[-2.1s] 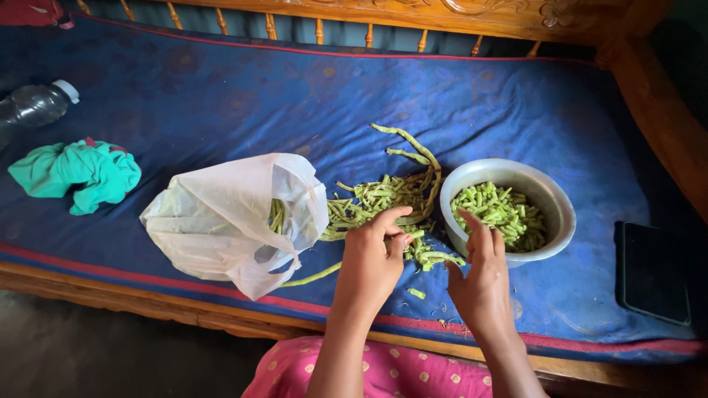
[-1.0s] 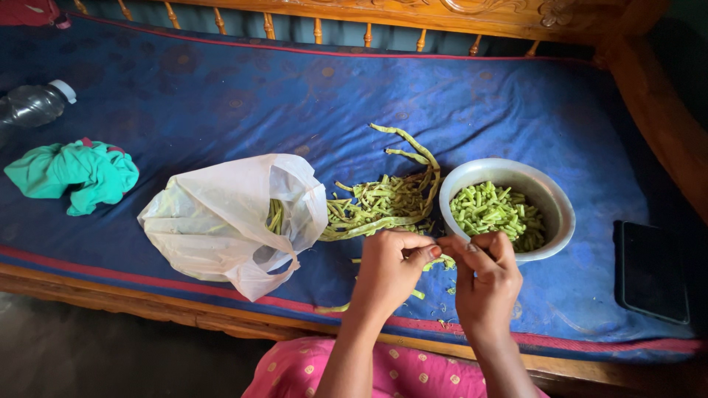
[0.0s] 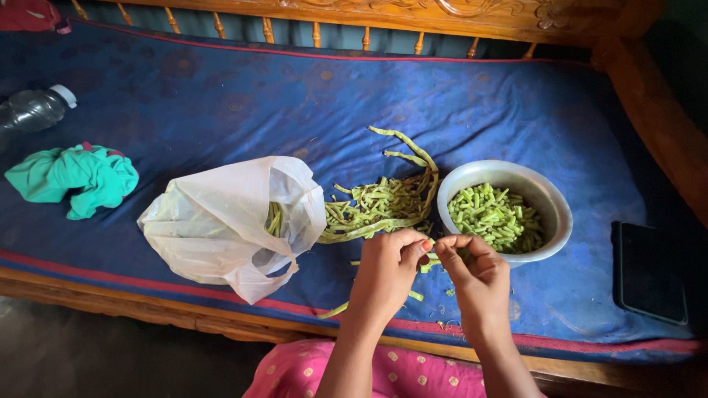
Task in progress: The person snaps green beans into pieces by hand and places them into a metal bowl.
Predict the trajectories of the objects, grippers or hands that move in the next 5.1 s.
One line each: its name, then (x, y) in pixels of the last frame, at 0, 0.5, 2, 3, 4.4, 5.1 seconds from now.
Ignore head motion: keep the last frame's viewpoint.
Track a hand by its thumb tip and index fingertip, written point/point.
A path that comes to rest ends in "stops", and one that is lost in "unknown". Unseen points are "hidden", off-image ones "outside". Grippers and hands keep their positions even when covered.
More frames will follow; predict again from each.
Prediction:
long green bean: (382, 276) (410, 304) (429, 258) (425, 256) (381, 263) (430, 256)
left hand: (424, 243)/(428, 245) (413, 220)/(418, 225) (429, 253)/(431, 250) (424, 246)/(427, 255) (414, 248)/(420, 229) (425, 251)/(427, 248)
right hand: (444, 249)/(442, 245) (429, 262)/(429, 259) (440, 250)/(434, 243) (436, 252)/(438, 255) (432, 256)/(429, 244) (440, 251)/(438, 244)

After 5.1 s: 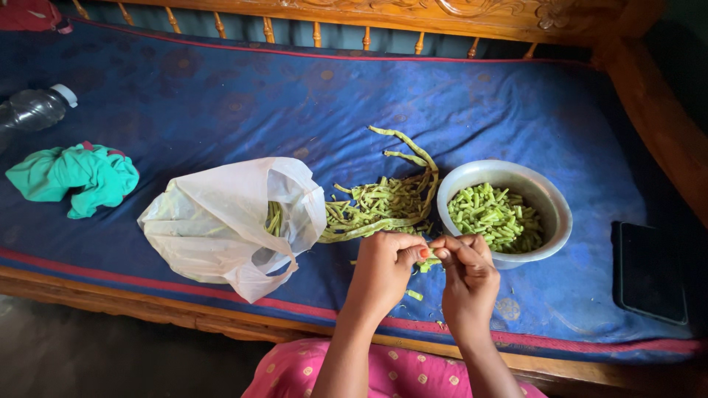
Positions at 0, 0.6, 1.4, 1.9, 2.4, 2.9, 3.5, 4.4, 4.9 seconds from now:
long green bean: (429, 254) (428, 255) (346, 278) (348, 266) (421, 260) (407, 251) (410, 256) (349, 266) (363, 272)
left hand: (424, 248)/(427, 246) (424, 248)/(427, 254) (430, 254)/(425, 243) (426, 251)/(424, 243) (444, 248)/(446, 239) (432, 239)/(435, 232) (439, 246)/(439, 236) (412, 245)/(413, 213) (418, 251)/(420, 231)
right hand: (440, 249)/(437, 242) (436, 248)/(431, 245) (446, 253)/(441, 234) (445, 254)/(438, 236) (456, 248)/(461, 235) (476, 246)/(463, 232) (454, 249)/(451, 247) (436, 254)/(438, 225) (438, 255)/(431, 242)

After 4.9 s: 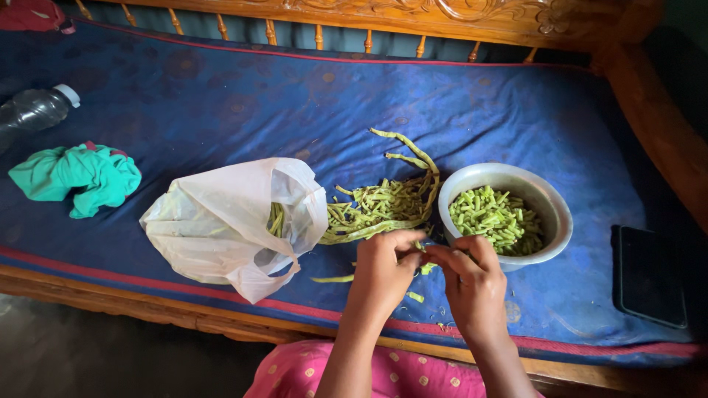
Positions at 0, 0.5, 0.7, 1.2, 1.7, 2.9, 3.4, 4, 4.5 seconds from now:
long green bean: (365, 273) (432, 252) (435, 251) (426, 252) (423, 257) (433, 256) (432, 249) (431, 251) (419, 252)
left hand: (420, 252)/(423, 233) (431, 252)/(431, 246) (435, 253)/(435, 246) (420, 242)/(423, 239) (399, 223)/(401, 218) (432, 253)/(429, 248) (429, 249)/(432, 241) (429, 246)/(426, 251) (407, 227)/(409, 221)
right hand: (441, 257)/(434, 244) (439, 255)/(438, 247) (446, 251)/(442, 245) (439, 251)/(434, 245) (429, 255)/(426, 257) (439, 254)/(440, 242) (470, 238)/(457, 234) (440, 250)/(438, 250) (436, 252)/(429, 255)

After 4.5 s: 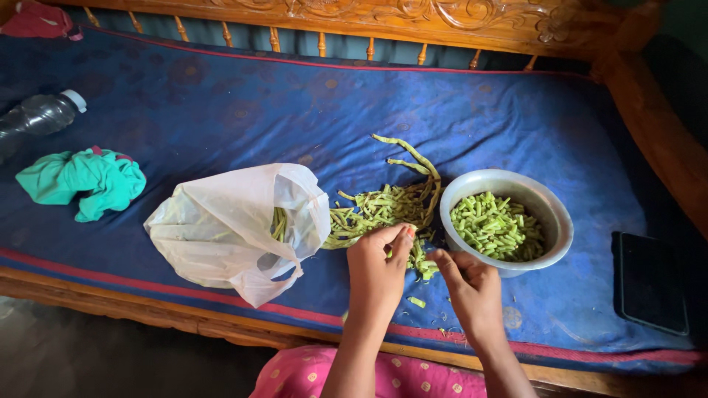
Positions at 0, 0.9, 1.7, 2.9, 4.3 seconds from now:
long green bean: (420, 256) (426, 255) (437, 257) (429, 256) (426, 255)
left hand: (409, 231)/(410, 225) (430, 259)/(427, 257) (437, 258)/(436, 249) (424, 242)/(422, 249) (425, 256)/(421, 256)
right hand: (438, 256)/(430, 259) (446, 258)/(443, 242) (452, 253)/(440, 253) (438, 259)/(434, 263) (440, 260)/(435, 248)

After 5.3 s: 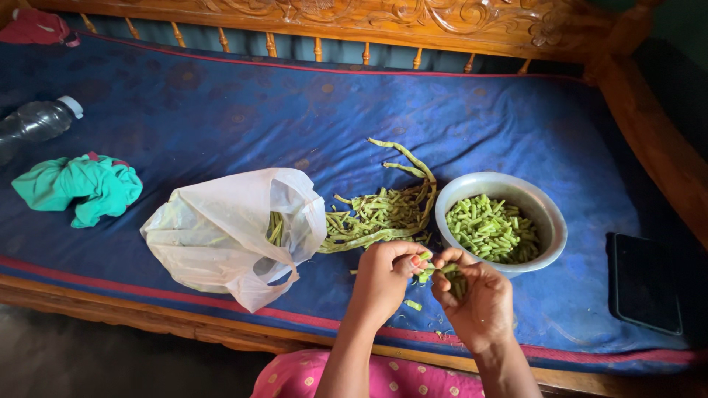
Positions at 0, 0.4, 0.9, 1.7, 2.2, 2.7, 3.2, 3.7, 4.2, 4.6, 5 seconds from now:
long green bean: (425, 256) (424, 256) (426, 262) (431, 262) (426, 256) (428, 263) (429, 272) (422, 261) (421, 260) (424, 266) (426, 265)
left hand: (417, 257)/(425, 254) (425, 258)/(422, 242) (421, 260)/(422, 258) (428, 260)/(429, 259) (414, 258)/(418, 233) (422, 262)/(423, 265) (414, 271)/(424, 275) (411, 260)/(430, 256) (422, 261)/(425, 249) (413, 264)/(422, 266) (414, 261)/(424, 259)
right hand: (465, 262)/(446, 259) (434, 261)/(427, 253) (430, 261)/(433, 256) (454, 256)/(444, 261) (425, 263)/(420, 255) (438, 261)/(427, 262) (441, 267)/(437, 276) (458, 258)/(446, 263) (430, 263)/(424, 263) (438, 266)/(430, 271) (447, 259)/(440, 264)

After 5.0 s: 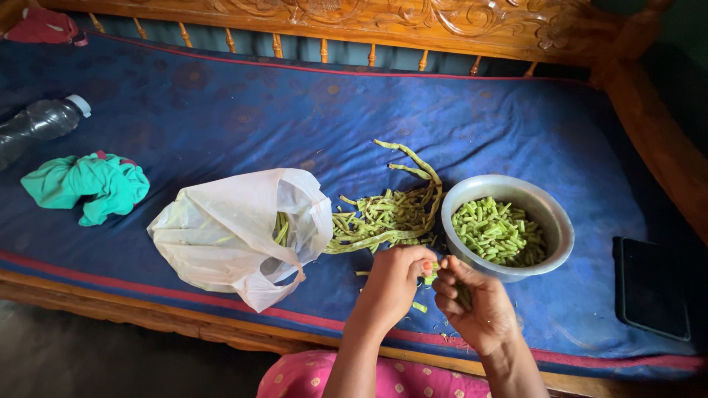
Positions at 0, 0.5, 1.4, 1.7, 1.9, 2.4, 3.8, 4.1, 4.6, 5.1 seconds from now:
handful of snapped bean pieces: (462, 294) (463, 277) (464, 295) (460, 289) hidden hidden (462, 300) (462, 287) (464, 277) (459, 297)
left hand: (424, 262)/(434, 260) (428, 259)/(428, 247) (433, 264)/(440, 258) (422, 258)/(430, 249) (424, 260)/(423, 235) (425, 265)/(433, 265) (426, 266)/(434, 267) (418, 256)/(436, 248) (430, 257)/(430, 259) (428, 264)/(438, 260)
right hand: (456, 260)/(448, 266) (439, 263)/(428, 258) (457, 258)/(449, 263) (454, 258)/(442, 251) (438, 262)/(428, 261) (446, 265)/(438, 267) (453, 263)/(444, 266) (463, 264)/(450, 257) (439, 262)/(435, 261) (452, 261)/(444, 265)

